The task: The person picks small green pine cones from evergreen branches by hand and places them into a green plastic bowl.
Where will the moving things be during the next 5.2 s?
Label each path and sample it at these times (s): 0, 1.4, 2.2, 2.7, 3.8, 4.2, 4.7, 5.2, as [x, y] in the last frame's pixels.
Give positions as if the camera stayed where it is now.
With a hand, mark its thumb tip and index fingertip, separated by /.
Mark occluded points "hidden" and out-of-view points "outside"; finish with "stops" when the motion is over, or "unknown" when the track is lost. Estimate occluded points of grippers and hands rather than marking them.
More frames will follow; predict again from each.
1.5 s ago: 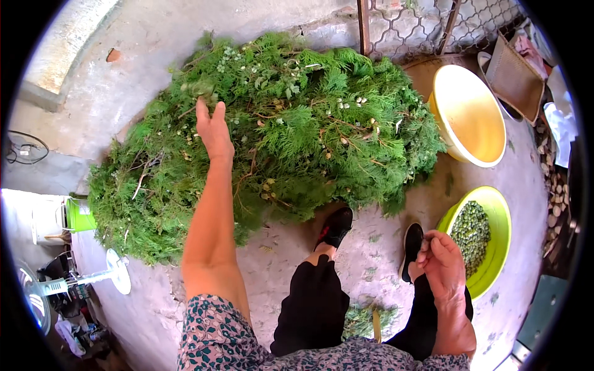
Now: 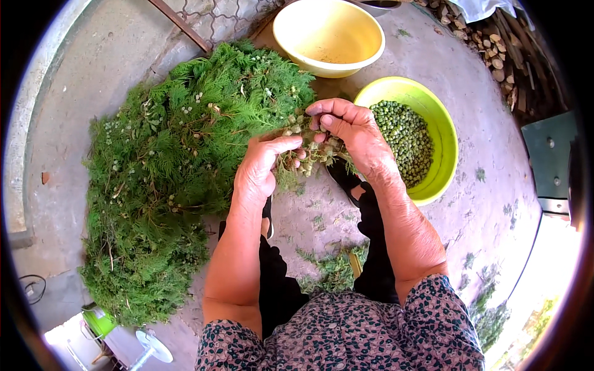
evergreen sprig with small green cones: [299, 153] [302, 165] [294, 157] [295, 140] [318, 157] [300, 151] [299, 155] [298, 138]
left hand: [297, 139]/[298, 134] [302, 141]/[300, 141] [296, 146]/[300, 138] [289, 134]/[290, 130] [304, 142]/[308, 142] [282, 131]/[283, 131] [300, 146]/[297, 144] [297, 147]/[301, 141]
right hand: [323, 119]/[310, 111] [320, 111]/[310, 117] [297, 147]/[295, 130] [357, 95]/[351, 96] [339, 112]/[330, 107] [335, 106]/[321, 118] [319, 125]/[317, 122] [361, 87]/[354, 90]

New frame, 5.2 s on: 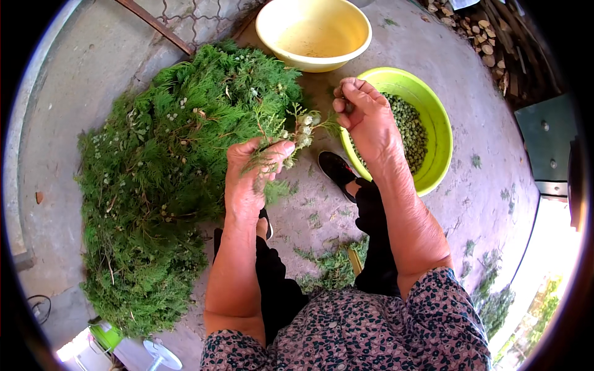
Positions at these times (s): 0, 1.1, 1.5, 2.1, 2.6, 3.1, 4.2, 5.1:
evergreen sprig with small green cones: [286, 139] [279, 138] [275, 138] [278, 132] [292, 146] [294, 131] [306, 135] [306, 162]
left hand: [286, 149]/[289, 143] [277, 142]/[280, 141] [273, 128]/[271, 129] [286, 139]/[281, 132] [290, 142]/[287, 139] [283, 127]/[283, 131] [314, 141]/[311, 132] [294, 139]/[302, 136]
right hand: [350, 81]/[342, 85] [331, 92]/[317, 93] [295, 124]/[285, 118] [310, 104]/[304, 99] [319, 102]/[317, 105] [421, 93]/[429, 87] [319, 125]/[306, 106] [314, 121]/[308, 126]

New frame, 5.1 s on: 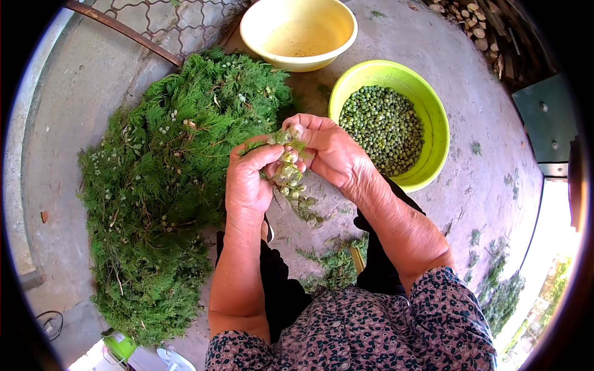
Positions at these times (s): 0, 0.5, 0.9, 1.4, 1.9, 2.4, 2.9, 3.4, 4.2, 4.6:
evergreen sprig with small green cones: [289, 167] [281, 169] [280, 162] [287, 158] [284, 156] [275, 153] [277, 145] [288, 157] [269, 152] [271, 154]
left hand: [275, 145]/[283, 141] [274, 146]/[273, 143] [276, 146]/[273, 146] [278, 141]/[278, 139] [276, 146]/[272, 133] [259, 135]/[254, 125] [278, 139]/[276, 137] [277, 135]/[275, 133] [240, 124]/[245, 127] [246, 126]/[250, 129]
right hand: [293, 125]/[287, 131] [285, 132]/[283, 139] [298, 116]/[285, 118] [299, 116]/[294, 121] [284, 139]/[283, 140] [290, 134]/[285, 126] [284, 136]/[284, 130] [295, 129]/[290, 121] [400, 98]/[407, 80] [301, 142]/[293, 117]

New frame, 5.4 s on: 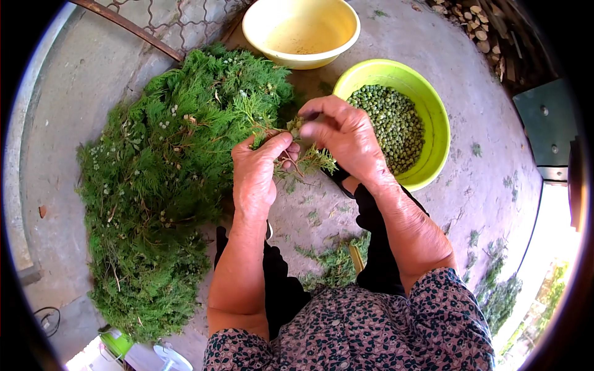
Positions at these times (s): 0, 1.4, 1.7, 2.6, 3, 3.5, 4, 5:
evergreen sprig with small green cones: [283, 144] [279, 139] [282, 138] [250, 141] [251, 141] [289, 143] [258, 139] [261, 134]
left hand: [287, 134]/[288, 136] [282, 133]/[279, 133] [290, 138]/[290, 139] [235, 117]/[237, 124] [224, 118]/[228, 124] [292, 145]/[285, 140] [262, 127]/[259, 124] [279, 134]/[280, 133]
right hand: [308, 129]/[305, 114] [305, 114]/[297, 122] [305, 116]/[299, 123] [382, 94]/[381, 80] [307, 124]/[296, 128] [312, 121]/[308, 106] [306, 147]/[301, 132] [300, 130]/[299, 118]

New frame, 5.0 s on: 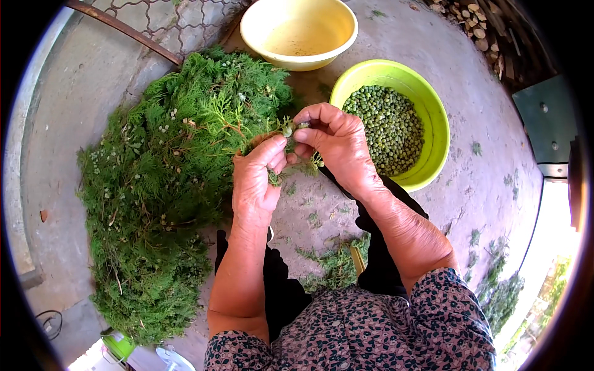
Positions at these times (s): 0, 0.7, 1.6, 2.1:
evergreen sprig with small green cones: [260, 137] [255, 131] [241, 136] [262, 132]
left hand: [277, 137]/[279, 136] [289, 140]/[289, 139] [223, 125]/[227, 129] [287, 141]/[282, 136]
right hand: [299, 133]/[297, 121] [293, 139]/[292, 132] [308, 123]/[297, 123] [300, 131]/[295, 119]

